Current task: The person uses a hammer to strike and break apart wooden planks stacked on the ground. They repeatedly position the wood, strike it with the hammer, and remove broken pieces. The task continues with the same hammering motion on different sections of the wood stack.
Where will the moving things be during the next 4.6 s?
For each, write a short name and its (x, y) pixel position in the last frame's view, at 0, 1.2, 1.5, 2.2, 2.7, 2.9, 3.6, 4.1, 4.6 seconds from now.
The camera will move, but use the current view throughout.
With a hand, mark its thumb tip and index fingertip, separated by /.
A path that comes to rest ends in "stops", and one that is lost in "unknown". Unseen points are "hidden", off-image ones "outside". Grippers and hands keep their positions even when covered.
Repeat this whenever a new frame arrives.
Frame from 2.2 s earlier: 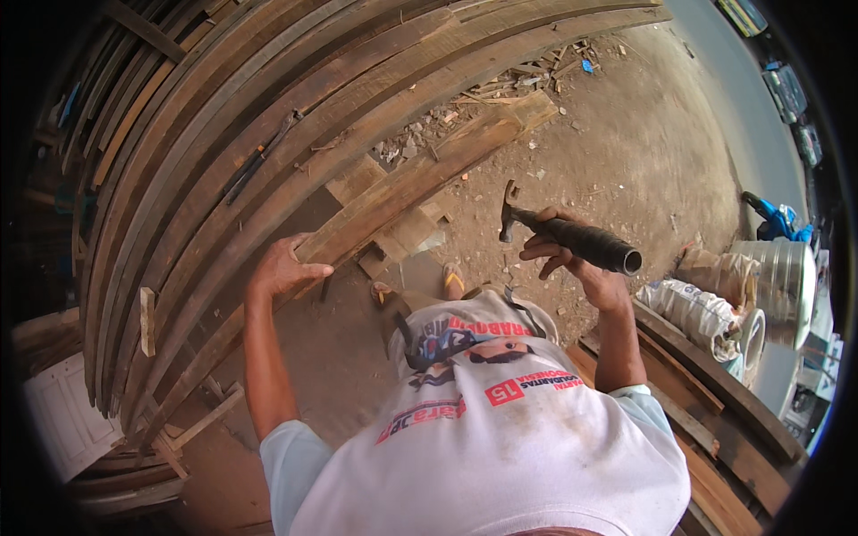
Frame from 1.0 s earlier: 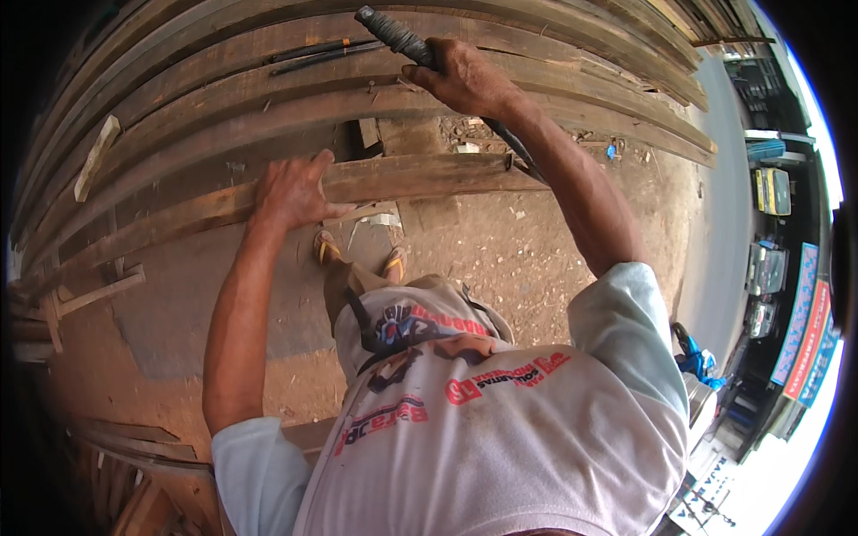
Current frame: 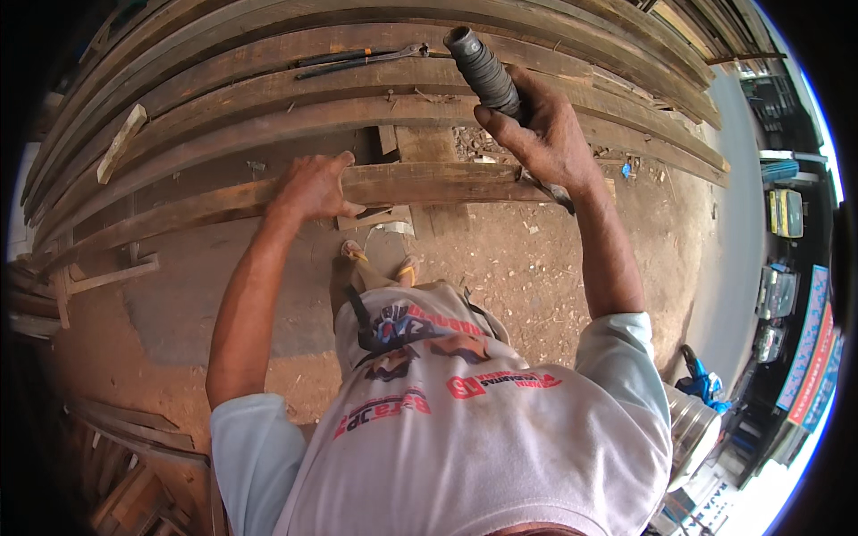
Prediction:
claw hammer with wrapped handle: (507, 102) (531, 226) (462, 62) (532, 126) (535, 110) (531, 105) (525, 116) (531, 111) (551, 137)
long wooden plank: (351, 185) (387, 196) (380, 182) (380, 185) (381, 187) (382, 188) (390, 187) (381, 184) (380, 184)
left hand: (355, 216)/(345, 166) (360, 158)/(339, 180) (362, 138)/(341, 152) (376, 143)/(347, 142) (374, 144)/(346, 143) (373, 146)/(345, 144) (365, 150)/(350, 153) (427, 192)/(388, 149) (430, 193)/(393, 158)
right hand: (482, 115)/(488, 93) (464, 261)/(478, 245) (436, 97)/(454, 75) (451, 57)/(472, 66) (463, 28)/(488, 49) (472, 9)/(493, 28) (455, 14)/(472, 33) (476, 14)/(498, 38) (489, 30)/(506, 26)

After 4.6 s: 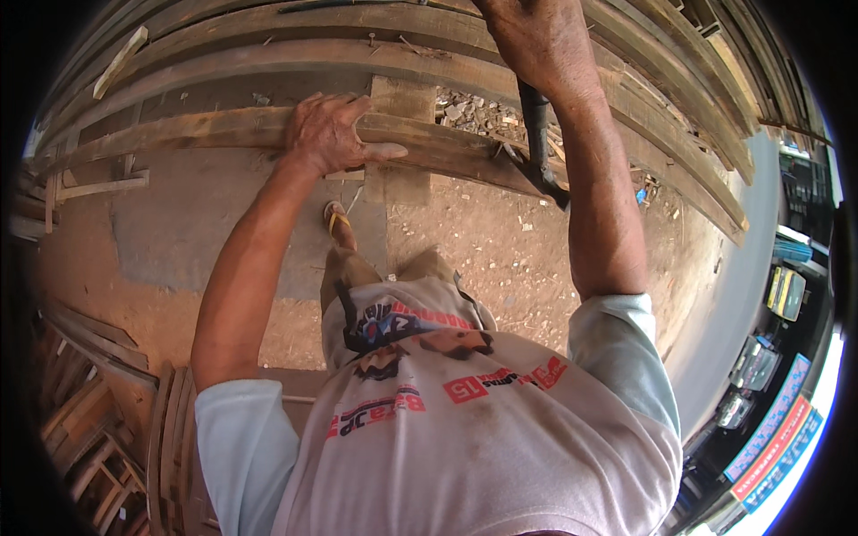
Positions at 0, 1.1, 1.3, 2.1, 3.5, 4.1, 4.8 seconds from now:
claw hammer with wrapped handle: (534, 105) (516, 207) (522, 181) (542, 81) (534, 69) (527, 67) (464, 20)
long wooden plank: (342, 133) (333, 149) (382, 131) (336, 132) (342, 133) (338, 135) (335, 135)
left hand: (395, 152)/(363, 107) (367, 159)/(336, 118) (379, 149)/(353, 108) (397, 150)/(357, 101) (479, 161)/(449, 128) (480, 161)/(442, 135) (481, 161)/(454, 134)
right hand: outside (401, 234)/(426, 211) (401, 145)/(430, 119) outside outside outside (420, 39)/outside

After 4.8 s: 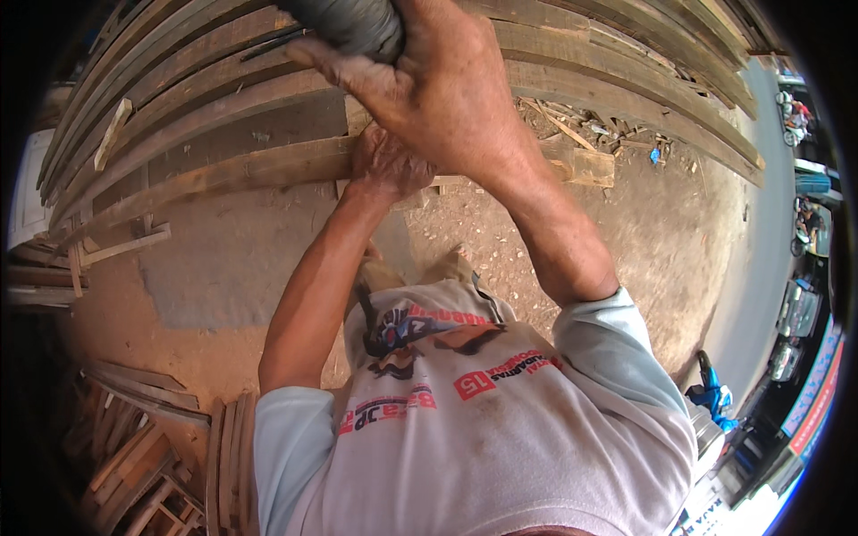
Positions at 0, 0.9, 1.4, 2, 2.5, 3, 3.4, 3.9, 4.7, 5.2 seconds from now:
claw hammer with wrapped handle: (369, 29) (350, 95) (328, 169) (519, 167) (590, 160) (457, 348) (426, 314) (584, 227) (560, 234) (525, 234)
long wooden plank: (322, 159) (313, 162) (285, 177) (321, 148) (308, 157) (287, 163) (287, 163) (316, 153) (313, 156) (319, 150)
left hand: (464, 153)/(435, 133) (459, 163)/(444, 123) (454, 169)/(443, 113) (460, 167)/(429, 108) (471, 182)/(451, 114) (408, 307)/(425, 292) (408, 311)/(431, 292) (300, 181)/(286, 136) stops
right hand: (334, 61)/(366, 10) (339, 119)/(365, 71) (327, 171)/(349, 147) outside (563, 107)/(565, 108) (491, 338)/(436, 310) (415, 319)/(428, 306) (515, 268)/(538, 260) (527, 286)/(543, 290) (511, 258)/(528, 269)

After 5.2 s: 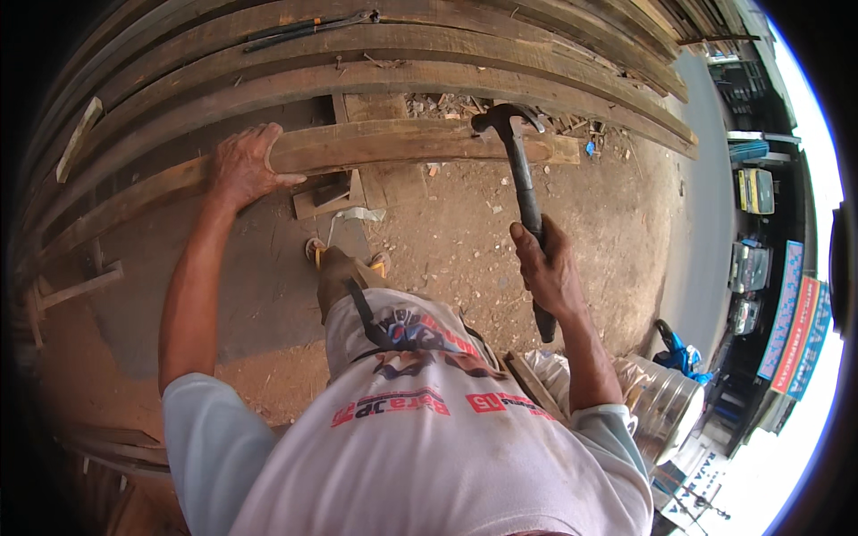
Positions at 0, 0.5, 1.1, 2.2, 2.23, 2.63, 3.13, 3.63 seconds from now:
claw hammer with wrapped handle: (527, 204) (548, 200) (485, 206) (457, 286) (453, 288) (428, 275) (394, 281) (364, 278)
long wooden plank: (315, 149) (311, 146) (308, 142) (301, 136) (299, 135) (299, 144) (253, 157) (221, 167)
left hand: (295, 180)/(275, 133) (294, 177)/(276, 126) (295, 171)/(273, 125) (294, 160)/(283, 107) (294, 161)/(284, 108) (302, 175)/(290, 119) (239, 184)/(238, 140) (207, 202)/(214, 157)
right hand: (522, 223)/(530, 234) (547, 230)/(542, 229) (485, 226)/(490, 232) (445, 297)/(451, 306) (441, 299)/(447, 308) (413, 287)/(421, 295) (382, 296)/(394, 306) (354, 294)/(371, 299)

